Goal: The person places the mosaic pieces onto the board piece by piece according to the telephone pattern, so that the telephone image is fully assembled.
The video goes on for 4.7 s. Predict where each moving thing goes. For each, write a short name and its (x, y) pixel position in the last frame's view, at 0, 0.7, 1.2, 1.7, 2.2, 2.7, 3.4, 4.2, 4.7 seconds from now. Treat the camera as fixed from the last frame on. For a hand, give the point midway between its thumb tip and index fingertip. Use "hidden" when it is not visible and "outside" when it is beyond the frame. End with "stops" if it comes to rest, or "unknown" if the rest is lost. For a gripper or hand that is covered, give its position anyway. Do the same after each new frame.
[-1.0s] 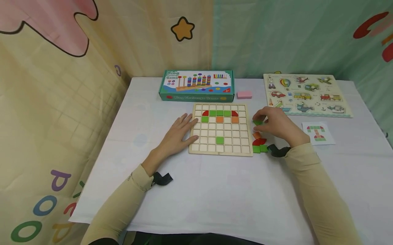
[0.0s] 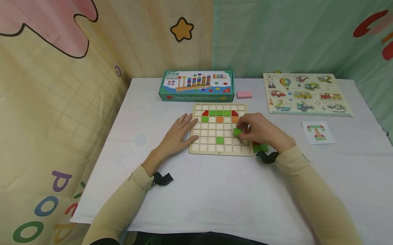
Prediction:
green square tile: (237, 132) (228, 140) stops
orange square tile: (235, 119) (235, 119) (234, 120) (235, 120) (235, 120) (235, 119) (223, 127) (219, 133) (220, 133)
right hand: (238, 133) (227, 140) (234, 123) (233, 123) (233, 121) (234, 120) (221, 127) (219, 134) (247, 129)

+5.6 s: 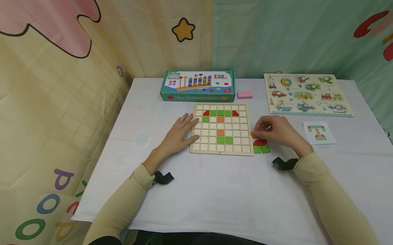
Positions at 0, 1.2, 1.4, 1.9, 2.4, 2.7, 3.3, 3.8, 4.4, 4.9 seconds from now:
orange square tile: (255, 134) (221, 126) stops
red quarter-circle tile: (263, 142) (263, 142) (263, 142) (263, 142) (263, 142) (263, 142) (262, 136) (246, 130) (229, 133) (228, 133)
right hand: (254, 134) (220, 125) (227, 126) (258, 137) (263, 143) (263, 144) (260, 138) (244, 128) (229, 132) (236, 135)

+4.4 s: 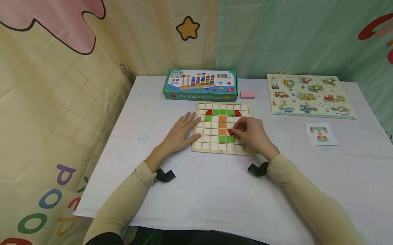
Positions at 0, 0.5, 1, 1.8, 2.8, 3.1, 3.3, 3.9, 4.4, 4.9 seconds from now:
red quarter-circle tile: hidden hidden (259, 142) (255, 136) (215, 132) stops
green square tile: (268, 150) (268, 150) (268, 150) (268, 150) (268, 150) (268, 150) (268, 150) (267, 150) (267, 145) (244, 123)
right hand: (232, 131) (239, 134) (257, 141) (253, 136) (211, 132) (219, 129) (233, 126) (261, 150) (266, 146) (243, 125)

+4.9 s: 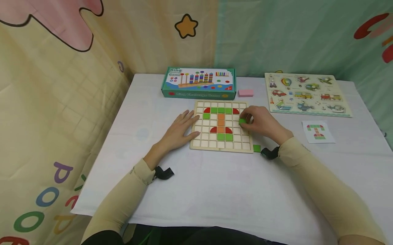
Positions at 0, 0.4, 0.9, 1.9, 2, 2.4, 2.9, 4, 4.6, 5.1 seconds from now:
green square tile: (243, 121) (236, 117) stops
green square tile: (257, 148) (257, 148) (257, 148) (256, 147) (256, 147) (244, 143) (213, 136) stops
right hand: (241, 123) (237, 119) (235, 116) (256, 149) (256, 148) (243, 144) (211, 138) (223, 115) (224, 116) (226, 125)

